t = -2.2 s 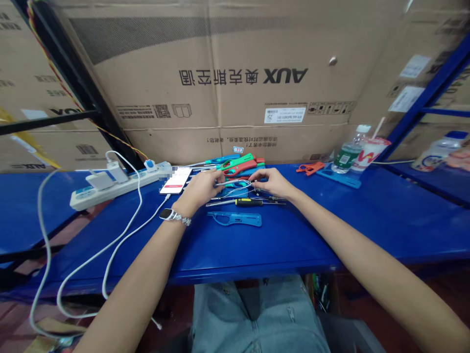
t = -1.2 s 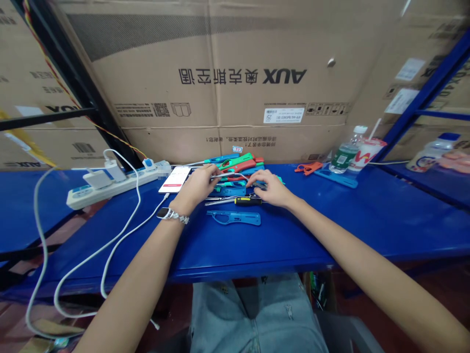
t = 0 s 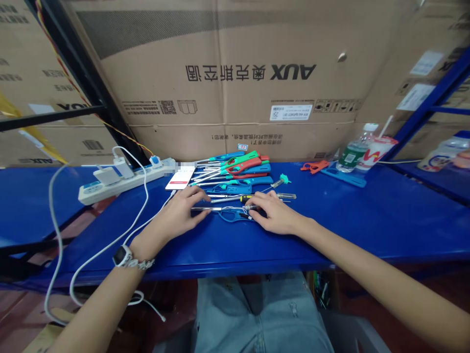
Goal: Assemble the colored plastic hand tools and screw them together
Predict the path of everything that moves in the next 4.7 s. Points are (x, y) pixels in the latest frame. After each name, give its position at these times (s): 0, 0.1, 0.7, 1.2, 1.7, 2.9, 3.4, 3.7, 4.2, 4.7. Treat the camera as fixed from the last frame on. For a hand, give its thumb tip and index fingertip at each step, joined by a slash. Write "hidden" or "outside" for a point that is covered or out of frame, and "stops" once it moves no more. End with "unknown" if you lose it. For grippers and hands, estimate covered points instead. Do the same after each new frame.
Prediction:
metal lighter tube with wired inner mechanism: (212, 209) (215, 210) (197, 208) (197, 208) (197, 208) (194, 209) stops
left hand: (211, 209)/(211, 205) (222, 211)/(223, 213) (240, 215)/(243, 215) (235, 217)/(242, 219) (235, 217)/(241, 221) (235, 218)/(241, 219) (234, 219)/(240, 220) (233, 218)/(236, 221) stops

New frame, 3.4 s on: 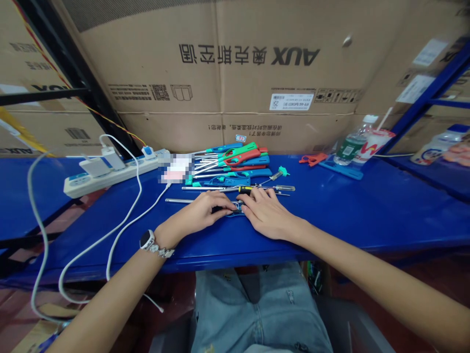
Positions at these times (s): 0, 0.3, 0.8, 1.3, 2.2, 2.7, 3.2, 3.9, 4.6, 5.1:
blue plastic lighter shell half: (237, 211) (237, 210) (237, 211) (237, 211) (238, 210) (244, 209) (247, 208) (244, 207) (247, 206) (248, 210)
metal lighter tube with wired inner mechanism: (191, 201) (190, 201) (190, 202) (189, 202) (194, 203) (197, 202) (202, 202) (194, 204) stops
left hand: (232, 211)/(239, 212) (232, 210)/(234, 213) (232, 210)/(235, 213) (233, 209)/(234, 213) (237, 218)/(233, 219) (239, 215)/(240, 210) (243, 211)/(241, 218) (243, 210)/(241, 202) (246, 209)/(243, 201) (244, 203)/(241, 203)
right hand: (242, 206)/(237, 200) (242, 205)/(237, 201) (242, 203)/(236, 202) (241, 205)/(236, 202) (244, 206)/(236, 202) (244, 201)/(236, 195) (252, 207)/(247, 203) (252, 207)/(244, 203) (252, 206)/(252, 204) (250, 202)/(251, 200)

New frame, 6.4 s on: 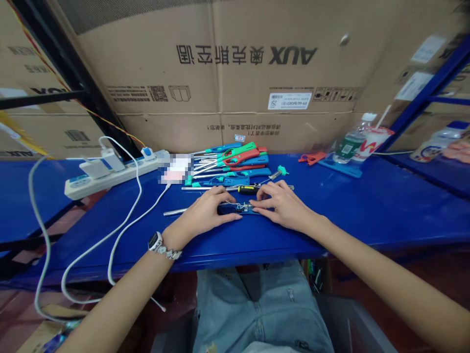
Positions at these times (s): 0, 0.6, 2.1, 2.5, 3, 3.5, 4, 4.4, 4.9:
blue plastic lighter shell half: (239, 209) (239, 208) (232, 208) (232, 207) (234, 207) (234, 206) (235, 207) (235, 201) (238, 201)
metal lighter tube with wired inner mechanism: (185, 211) hidden hidden (177, 203) (175, 207) (177, 205) (182, 209) (190, 194) (191, 196)
left hand: (241, 217)/(237, 205) (232, 203)/(235, 204) (228, 203)/(226, 206) (223, 202)/(227, 204) (221, 208)/(230, 208) (221, 209)/(229, 205) (222, 211)/(231, 204) (220, 206)/(234, 198) (220, 208)/(234, 199)
right hand: (253, 210)/(249, 207) (254, 206)/(250, 204) (236, 201)/(239, 207) (239, 200)/(241, 208) (237, 201)/(242, 206) (241, 201)/(241, 207) (238, 199)/(241, 205) (235, 196)/(240, 201) (247, 202)/(236, 188)

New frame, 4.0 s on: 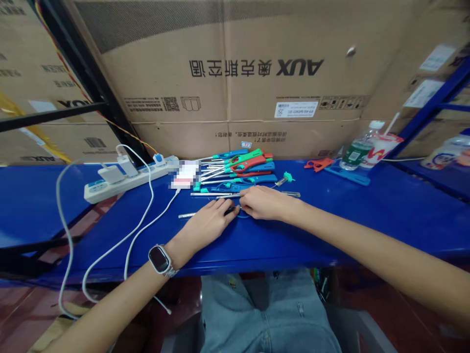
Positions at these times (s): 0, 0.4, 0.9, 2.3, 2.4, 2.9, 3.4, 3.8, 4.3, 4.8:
blue plastic lighter shell half: (242, 213) (242, 207) (244, 208) (250, 207) (251, 208) (253, 208) stops
metal lighter tube with wired inner mechanism: (192, 215) (199, 201) (200, 202) (195, 205) (198, 205) (201, 207) (200, 210) (201, 209) (202, 209) (211, 200)
left hand: (230, 217)/(238, 210) (227, 212)/(241, 204) (227, 214)/(241, 206) (246, 200)/(250, 198) (244, 198)/(252, 196) (251, 206)/(248, 204) (252, 214)/(250, 205) stops
right hand: (245, 205)/(248, 211) (242, 202)/(246, 207) (255, 208)/(243, 195) (262, 206)/(261, 203) (262, 206)/(262, 202) (261, 203)/(262, 201) (260, 204)/(257, 202) (263, 206)/(257, 204) stops

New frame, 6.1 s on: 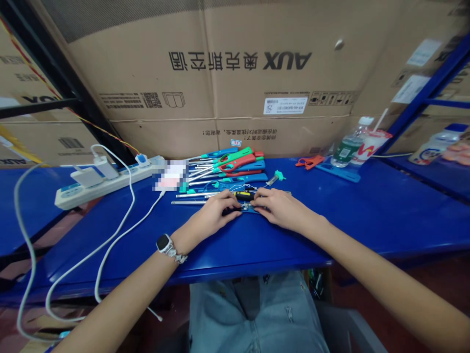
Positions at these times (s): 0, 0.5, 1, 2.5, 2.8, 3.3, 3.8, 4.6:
blue plastic lighter shell half: (246, 209) (246, 208) (248, 210) (232, 208) stops
small teal plastic trigger: hidden hidden (220, 184) (220, 184) (220, 184) (217, 183) (218, 167) (228, 186)
left hand: (241, 212)/(242, 211) (241, 212)/(244, 210) (240, 211)/(246, 212) (194, 187)/(204, 186) (198, 189)/(202, 186) (205, 192)/(209, 190) (207, 189)/(211, 185) (228, 186)/(231, 177)
right hand: (256, 208)/(252, 209) (258, 207)/(253, 210) (257, 207)/(252, 210) (223, 185)/(222, 186) (224, 185)/(221, 184) (223, 184)/(215, 186) (219, 172)/(217, 171) (227, 189)/(227, 180)

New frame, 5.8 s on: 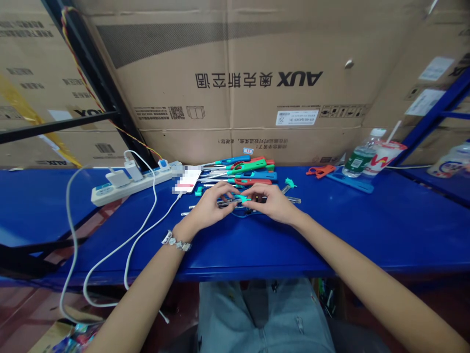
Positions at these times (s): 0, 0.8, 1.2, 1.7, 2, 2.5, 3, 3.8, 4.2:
small teal plastic trigger: (242, 199) (240, 210) (239, 209) (243, 210) stops
left hand: (239, 201)/(240, 197) (234, 209)/(239, 210) (233, 206)/(239, 210) (238, 209)/(237, 208) (238, 209)/(234, 207) (236, 217)/(238, 218) (236, 217)/(237, 220) (236, 217)/(239, 208) (229, 211)/(235, 213)
right hand: (242, 203)/(241, 198) (257, 218)/(247, 213) (257, 216)/(247, 212) (257, 216)/(248, 214) (245, 213)/(244, 205) (241, 212)/(245, 213) (245, 210)/(247, 213) (244, 211)/(248, 215) (243, 223)/(244, 209)

